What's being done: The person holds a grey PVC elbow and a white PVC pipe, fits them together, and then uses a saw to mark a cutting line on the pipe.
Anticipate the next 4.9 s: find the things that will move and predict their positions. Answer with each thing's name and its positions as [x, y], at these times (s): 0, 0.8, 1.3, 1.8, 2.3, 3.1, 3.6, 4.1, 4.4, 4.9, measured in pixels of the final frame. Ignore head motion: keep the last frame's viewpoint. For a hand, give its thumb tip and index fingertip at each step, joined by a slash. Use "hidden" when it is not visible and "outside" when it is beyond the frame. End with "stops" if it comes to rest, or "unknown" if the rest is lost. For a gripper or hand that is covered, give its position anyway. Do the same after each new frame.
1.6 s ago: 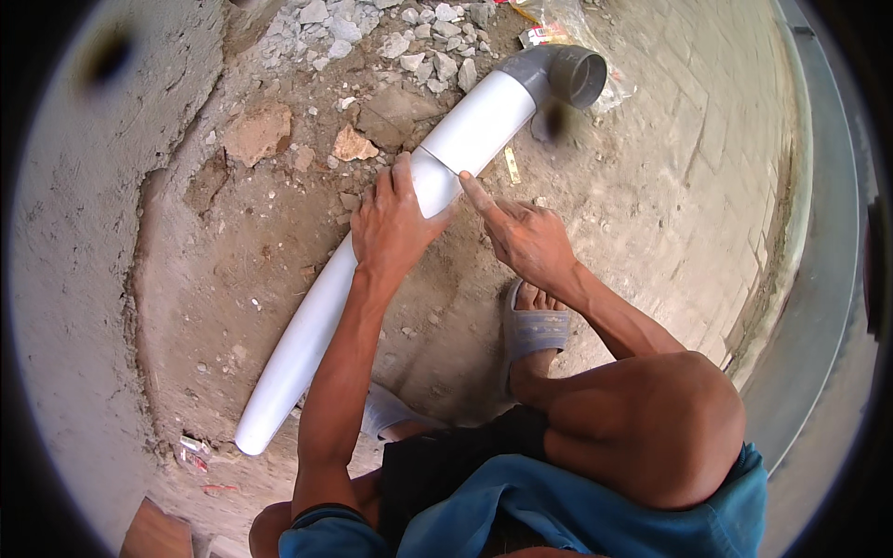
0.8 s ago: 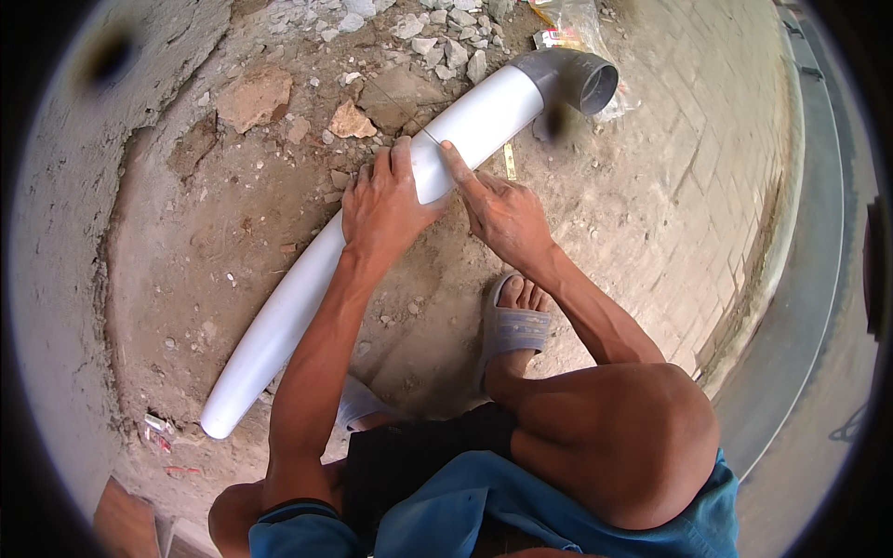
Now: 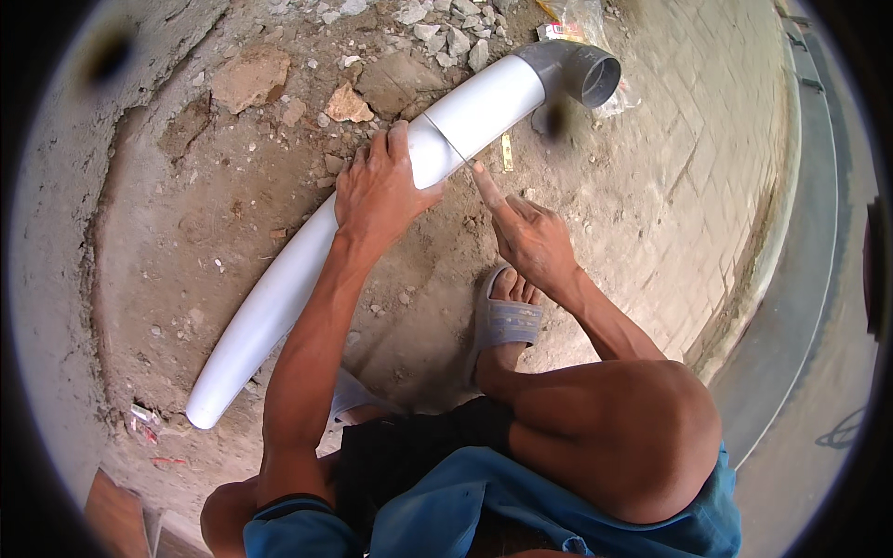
hacksaw blade: [451, 144] [409, 108] [440, 130] [423, 120] [448, 138] [412, 109] [438, 131] [457, 144] [458, 138] [413, 103]
right hand: [489, 214]/[470, 159] [473, 186]/[452, 136] [492, 212]/[471, 158] [479, 195]/[455, 143] [493, 214]/[472, 154] [471, 187]/[449, 133] [492, 217]/[473, 163] [488, 208]/[469, 156] [499, 215]/[482, 164] [470, 185]/[453, 128]

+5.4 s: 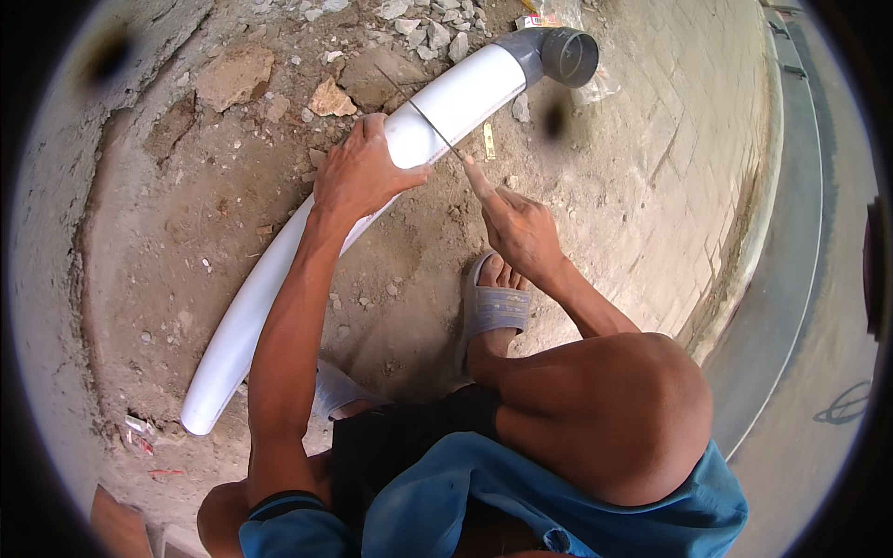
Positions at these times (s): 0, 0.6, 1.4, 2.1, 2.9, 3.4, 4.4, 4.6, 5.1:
white PVC pipe with grey elbow: [346, 181] [344, 182] [345, 181] [350, 169] [316, 131] [316, 141] [308, 185] [296, 206] [299, 209]
hacksaw blade: [427, 120] [394, 97] [413, 113] [579, 77] [492, 60] [464, 84] [393, 54] [382, 58] [397, 55]
left hand: [416, 174]/[372, 122] [416, 175]/[369, 126] [417, 175]/[368, 125] [421, 174]/[372, 116] [377, 123]/[325, 79] [381, 128]/[322, 84] [365, 94]/[324, 106] [359, 94]/[322, 111] [367, 88]/[326, 102]
right hand: [480, 202]/[460, 149] [456, 178]/[432, 121] [479, 196]/[455, 144] [577, 128]/[572, 95] [483, 13]/[461, 24] [514, 145]/[490, 136] [451, 89]/[405, 53] [414, 72]/[370, 46] [457, 85]/[412, 55]

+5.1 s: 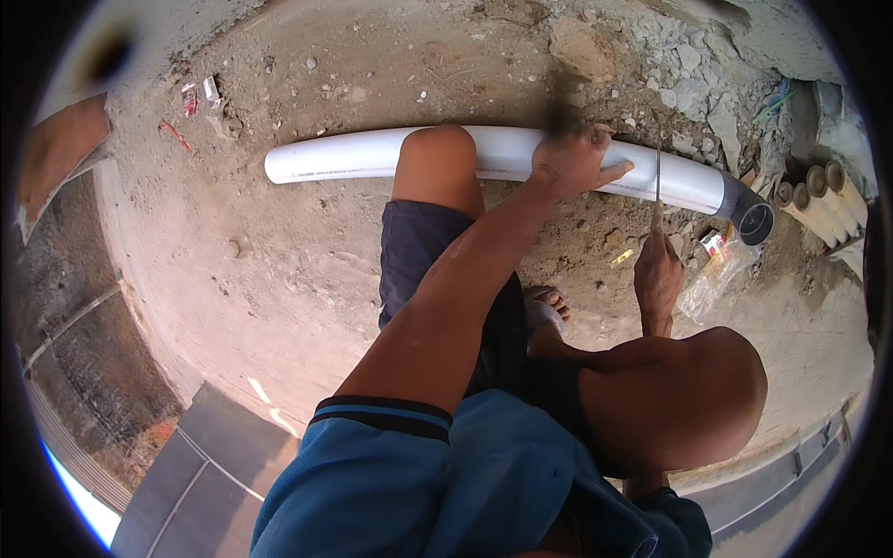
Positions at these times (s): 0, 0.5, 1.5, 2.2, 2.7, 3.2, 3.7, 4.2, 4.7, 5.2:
white PVC pipe with grey elbow: [516, 153] [538, 150] [539, 152] [540, 151] [546, 148] [543, 149] [546, 151] [544, 150] stops
hacksaw blade: [659, 179] [660, 162] [655, 172] [653, 175] [657, 155] [652, 158] [659, 177] [657, 151] [651, 167] [656, 169]
left hand: [628, 170]/[602, 134] [626, 162]/[601, 131] [616, 159]/[592, 132] [616, 154]/[588, 131] [618, 156]/[590, 132] [615, 152]/[589, 131] stops
right hand: [655, 229]/[663, 193] [655, 212]/[665, 171] [646, 233]/[657, 192] [638, 233]/[655, 189] [646, 209]/[662, 165] [639, 217]/[656, 172] [640, 232]/[656, 193] [646, 207]/[662, 165] [636, 230]/[654, 183] [641, 233]/[658, 193]

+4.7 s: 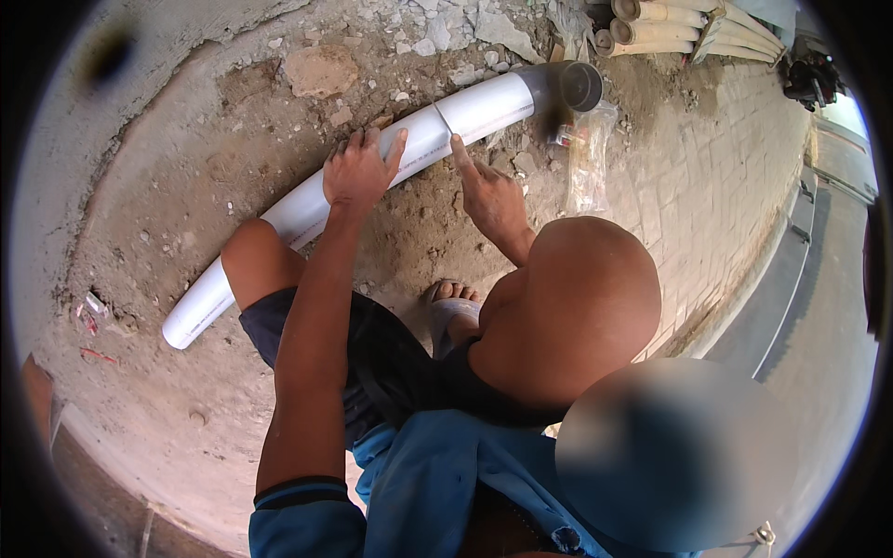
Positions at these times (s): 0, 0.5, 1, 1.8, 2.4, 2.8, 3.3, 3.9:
hacksaw blade: [445, 121] [449, 120] [449, 101] [437, 116] [455, 135] [453, 135] [450, 113] [456, 139]
left hand: [400, 136]/[372, 138] [401, 133]/[374, 136] [413, 145]/[385, 114] [415, 173]/[390, 115] [415, 172]/[396, 116] [416, 171]/[395, 115] [423, 170]/[403, 114] [415, 174]/[392, 119]
right hand: [472, 183]/[455, 134] [477, 182]/[462, 140] [463, 154]/[469, 131] [454, 148]/[462, 143] [473, 171]/[478, 166] [469, 167]/[475, 162] [467, 156]/[467, 145] [464, 174]/[466, 165]

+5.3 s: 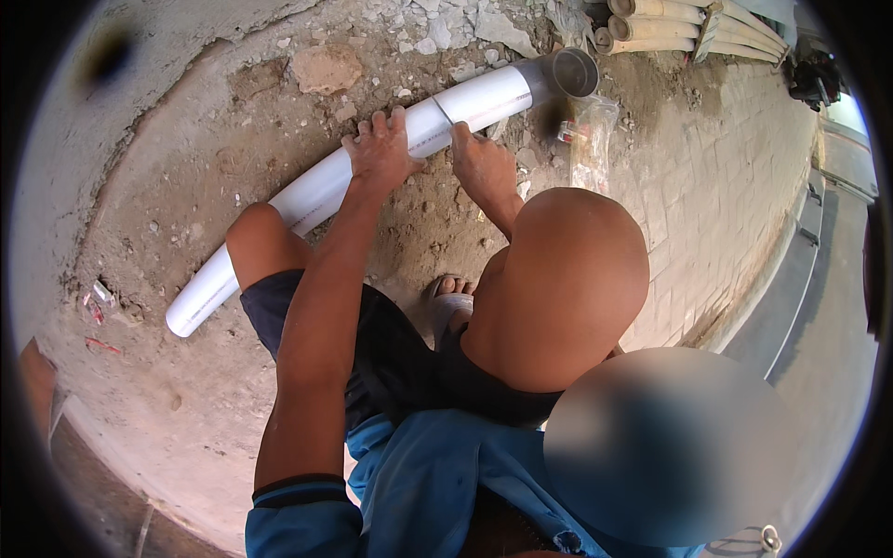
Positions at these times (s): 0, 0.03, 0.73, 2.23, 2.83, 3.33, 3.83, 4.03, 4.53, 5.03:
hacksaw blade: [445, 113] [440, 122] [456, 122] [455, 123] [441, 104] [451, 130] [449, 129] [456, 124] [432, 113] [450, 126]
right hand: [463, 156]/[468, 152] [457, 160]/[462, 156] [480, 181]/[484, 164] [480, 180]/[467, 141] [460, 151]/[448, 108] [471, 176]/[457, 137] [474, 199]/[453, 162] [489, 195]/[477, 156] [458, 166]/[440, 126] [468, 173]/[453, 129]

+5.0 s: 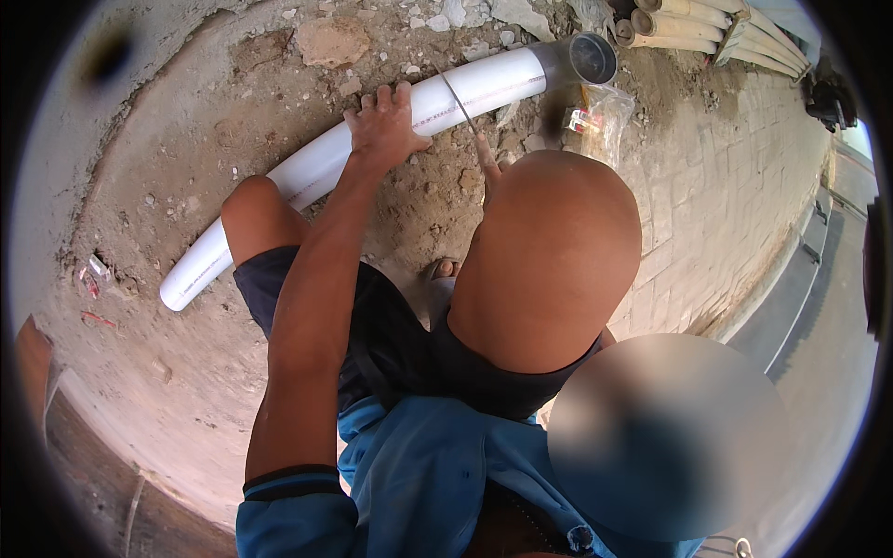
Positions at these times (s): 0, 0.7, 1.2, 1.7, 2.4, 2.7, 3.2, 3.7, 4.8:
hacksaw blade: [460, 106] [470, 104] [461, 103] [449, 76] [458, 94] [463, 107] [445, 89] [450, 80] [459, 87]
right hand: [476, 155]/[464, 109] [498, 160]/[482, 128] [484, 169]/[471, 122] [466, 126]/[457, 88] [480, 147]/[467, 100] [480, 157]/[468, 113] [476, 139]/[460, 95] [474, 130]/[459, 87] [480, 147]/[471, 98]

